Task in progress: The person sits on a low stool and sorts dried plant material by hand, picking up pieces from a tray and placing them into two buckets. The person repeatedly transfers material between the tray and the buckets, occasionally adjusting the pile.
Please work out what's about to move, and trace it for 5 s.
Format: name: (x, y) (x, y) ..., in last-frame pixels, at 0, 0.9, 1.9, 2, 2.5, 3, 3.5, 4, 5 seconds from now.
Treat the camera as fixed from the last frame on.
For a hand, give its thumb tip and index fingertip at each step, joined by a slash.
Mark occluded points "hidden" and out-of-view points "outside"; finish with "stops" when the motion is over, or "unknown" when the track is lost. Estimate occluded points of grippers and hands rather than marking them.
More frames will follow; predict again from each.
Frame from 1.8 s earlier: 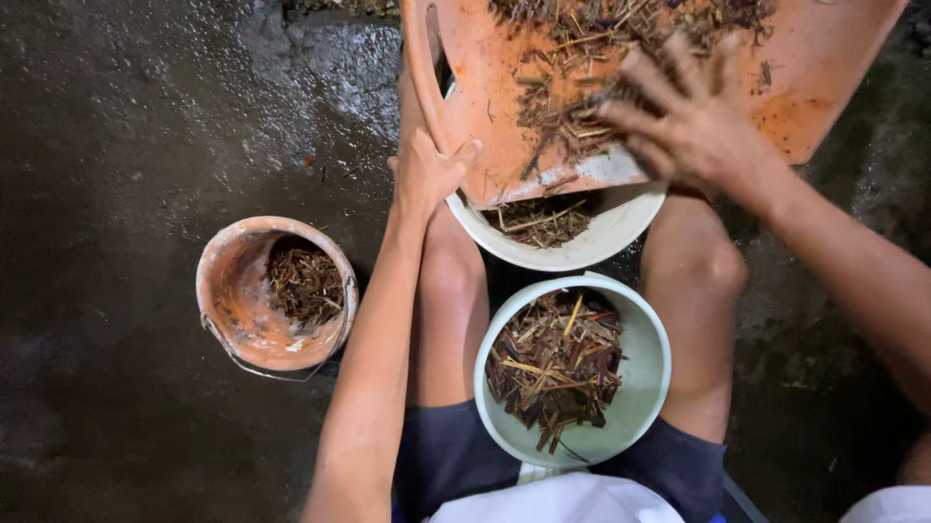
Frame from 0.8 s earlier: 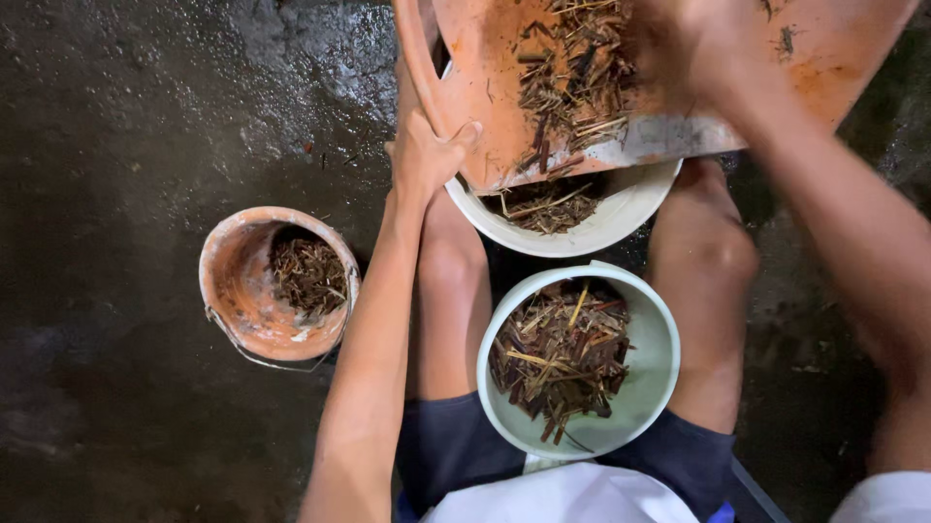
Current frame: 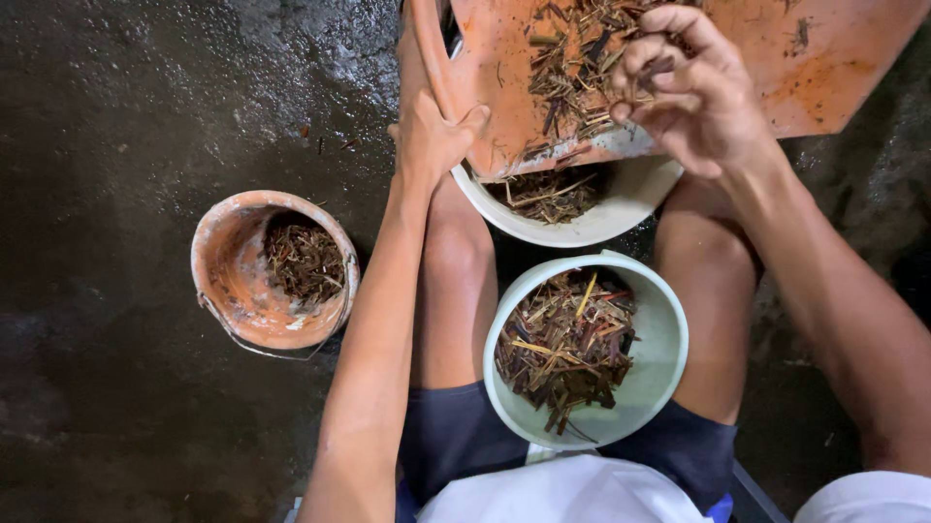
left hand: (485, 110)/(454, 116) (484, 109)/(452, 101) (493, 106)/(452, 97) (489, 107)/(455, 107) (487, 108)/(454, 92) (486, 110)/(454, 98) (485, 102)/(460, 78) (486, 109)/(455, 108) (484, 107)/(455, 107)
right hand: (630, 89)/(630, 54) (684, 126)/(686, 98) (649, 110)/(642, 97) (598, 97)/(590, 83) (576, 82)/(577, 66) (591, 86)/(619, 104) (671, 284)/(653, 255) (613, 116)/(608, 103) (651, 49)/(666, 23)

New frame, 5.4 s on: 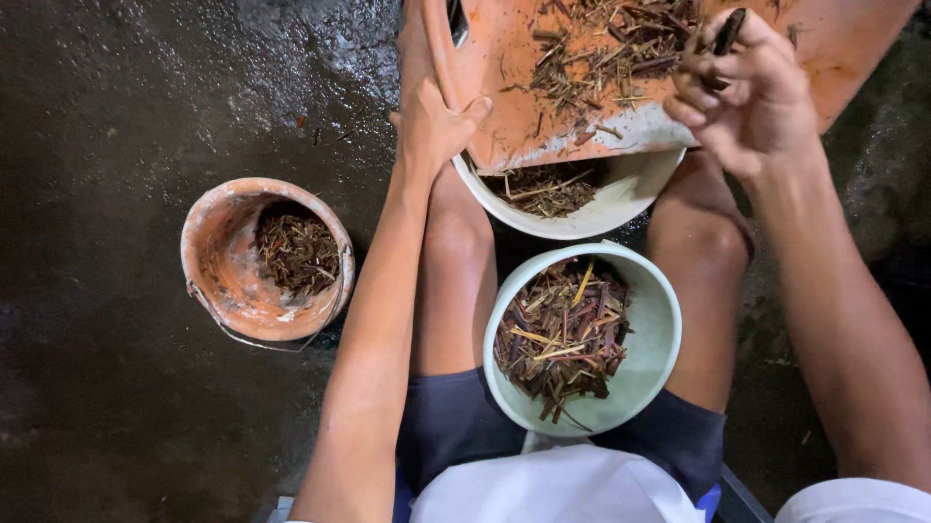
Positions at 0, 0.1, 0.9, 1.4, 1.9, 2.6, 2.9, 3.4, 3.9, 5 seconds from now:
orange plastic tray: (658, 67) (657, 67) (660, 63) (661, 68) (654, 64) (650, 61) (660, 60) (663, 48) stops
thick dark stalk piece: (727, 33) (743, 22) (522, 317) stops
left hand: (487, 104)/(461, 101) (488, 103)/(462, 97) (487, 103)/(465, 102) (489, 109)/(459, 103) (493, 102)/(460, 109) (488, 106)/(454, 83) (490, 106)/(455, 97) (486, 105)/(453, 79) (489, 104)/(457, 80) (485, 107)/(460, 103)
right hand: (721, 65)/(728, 53) (716, 46)/(730, 49) (659, 89)/(649, 53) (616, 119)/(617, 114) (662, 216)/(629, 187) (552, 70)/(544, 53) (567, 73)/(568, 59) (657, 53)/(674, 4) (743, 11)/outside (664, 43)/(640, 13)

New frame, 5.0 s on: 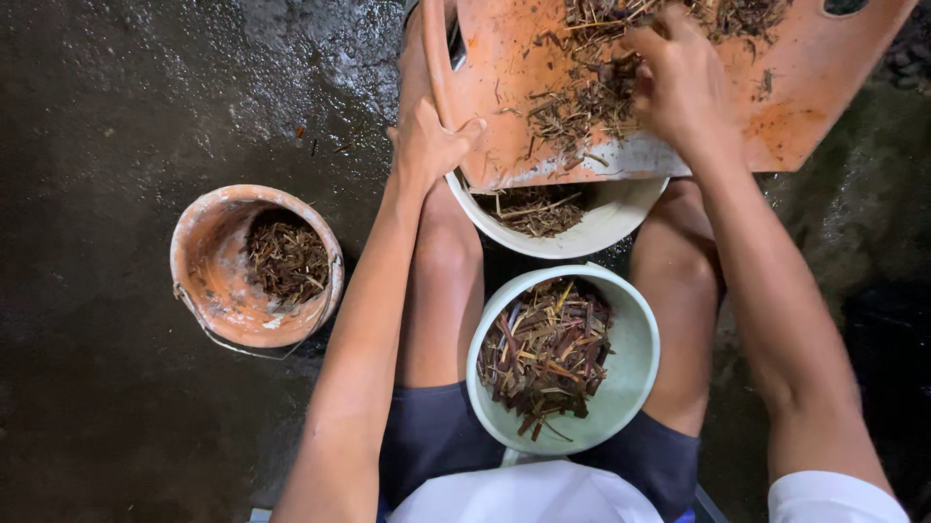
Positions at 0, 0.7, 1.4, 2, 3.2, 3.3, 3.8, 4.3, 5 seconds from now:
left hand: (482, 127)/(458, 121) (488, 126)/(457, 118) (485, 124)/(457, 114) (483, 122)/(456, 114) (482, 124)/(456, 118) (482, 121)/(457, 113) (483, 121)/(455, 118) (483, 124)/(455, 117) (485, 127)/(458, 102)
right hand: (654, 77)/(632, 48) (646, 79)/(642, 56) (663, 91)/(673, 83) (700, 241)/(692, 216) (692, 84)/(685, 58) (688, 84)/(680, 56) (694, 202)/(670, 184) (608, 99)/(617, 93) (595, 181)/(591, 155)

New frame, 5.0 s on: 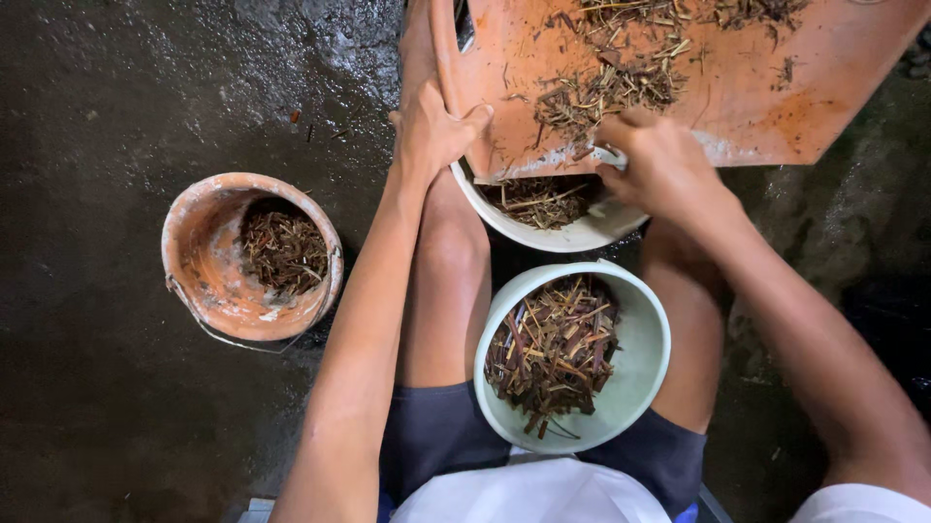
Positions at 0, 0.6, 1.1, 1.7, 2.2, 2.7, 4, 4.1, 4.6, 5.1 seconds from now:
right hand: (605, 167)/(600, 140) (618, 165)/(589, 154) (635, 283)/(627, 280) outside outside outside outside outside (623, 29)/(627, 23) (640, 144)/(617, 80)

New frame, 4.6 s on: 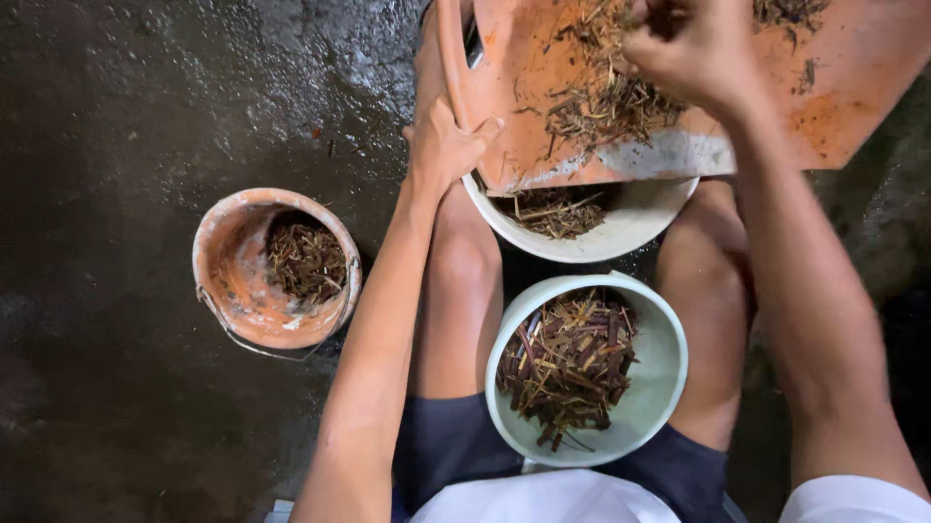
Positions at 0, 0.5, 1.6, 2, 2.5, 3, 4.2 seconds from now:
orange plastic tray: (675, 84) (673, 85) (664, 102) (647, 98) (657, 93) (665, 86) (673, 71)
right hand: (634, 48)/(638, 43) (652, 159)/(628, 97) (573, 97)/(544, 41) (636, 146)/(610, 113) (683, 159)/(695, 104) (560, 187)/(552, 148) outside

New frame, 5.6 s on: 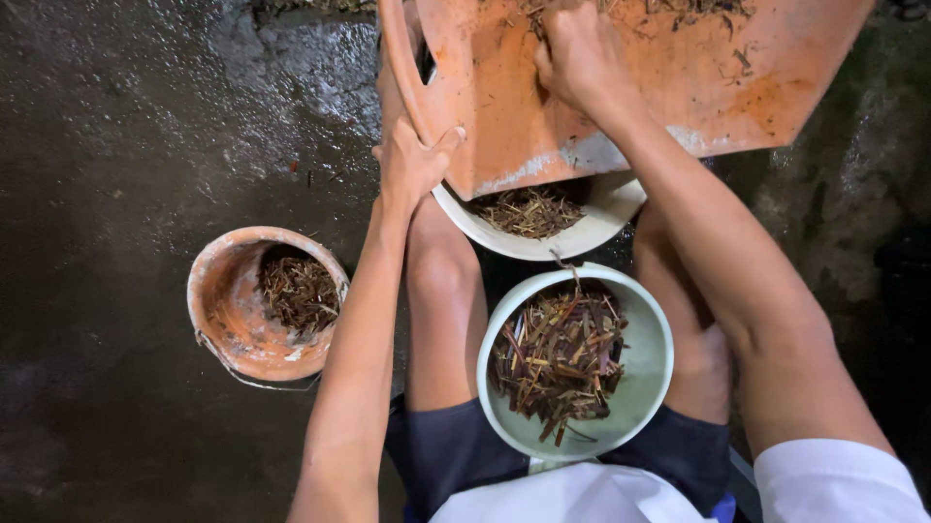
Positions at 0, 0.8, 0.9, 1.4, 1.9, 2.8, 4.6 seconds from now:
orange plastic tray: (614, 80) (614, 99) (612, 101) (603, 121) (600, 126) (611, 64) (613, 90)
thin brown twig: (567, 267) (554, 258) (564, 253) (600, 347) hidden hidden hidden
left hand: (460, 133)/(435, 118) (463, 132)/(440, 115) (463, 133)/(438, 112) (466, 136)/(429, 80) (463, 133)/(434, 99) (464, 124)/(428, 123) (460, 138)/(438, 131)
right hand: (545, 50)/(560, 42) (579, 293)/(571, 270) (585, 288)/(582, 270) (627, 373)/(633, 374) (612, 394)/(635, 388) (570, 21)/outside unknown

